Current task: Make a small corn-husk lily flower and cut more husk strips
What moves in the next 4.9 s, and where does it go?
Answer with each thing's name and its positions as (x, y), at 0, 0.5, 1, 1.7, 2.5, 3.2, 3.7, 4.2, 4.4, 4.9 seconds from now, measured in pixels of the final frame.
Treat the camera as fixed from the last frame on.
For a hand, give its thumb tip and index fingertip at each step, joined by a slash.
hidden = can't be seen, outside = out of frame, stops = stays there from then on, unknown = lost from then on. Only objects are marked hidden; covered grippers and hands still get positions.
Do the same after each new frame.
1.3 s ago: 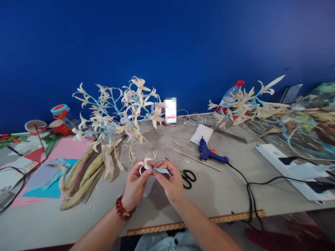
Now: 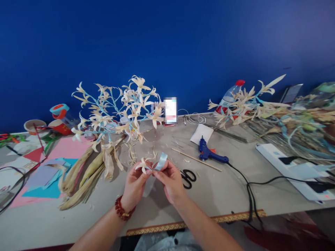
light blue paper strip: (162, 161) (157, 160) (157, 161) (155, 163) (157, 161) (158, 165) (156, 163) (157, 162) (158, 163) (160, 163)

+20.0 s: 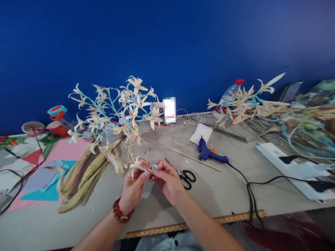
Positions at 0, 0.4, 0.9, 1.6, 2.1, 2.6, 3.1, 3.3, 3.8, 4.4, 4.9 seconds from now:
small corn-husk lily flower: (137, 166) (137, 167) (136, 166) (138, 168) (135, 167) (135, 169) (134, 169) (133, 174) (131, 177) (132, 175) (138, 173)
light blue paper strip: (154, 167) (154, 167) (155, 168) (154, 168) (154, 170) (153, 170) (151, 174) (151, 180) (152, 182) (152, 182) (156, 181)
left hand: (149, 171)/(149, 171) (149, 172)/(148, 170) (150, 171)/(149, 170) (150, 172)/(151, 173) (149, 171)/(149, 170) (149, 171)/(150, 171) (148, 172)/(150, 174) (147, 175)/(149, 176) (148, 177)/(149, 178) (148, 176)/(149, 176) (151, 176)/(152, 176)
right hand: (153, 172)/(159, 172) (154, 172)/(159, 172) (154, 172)/(160, 173) (154, 172)/(160, 172) (155, 172)/(159, 174) (154, 173)/(159, 173) (155, 175)/(155, 175) (158, 181)/(154, 182) (158, 187)/(152, 189) (178, 185)/(174, 182) (218, 161)/(210, 150)

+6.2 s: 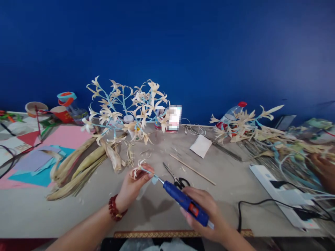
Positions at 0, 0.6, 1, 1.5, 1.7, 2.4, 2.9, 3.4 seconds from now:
blue hot glue gun: (184, 201) (177, 200) (177, 201) stops
right hand: (190, 211)/(184, 196) (179, 209)/(177, 201) (179, 208)/(177, 200) (180, 208)/(178, 202) (181, 208)/(179, 202) (181, 209)/(179, 203) (181, 208)/(181, 204) (182, 209)/(182, 207)

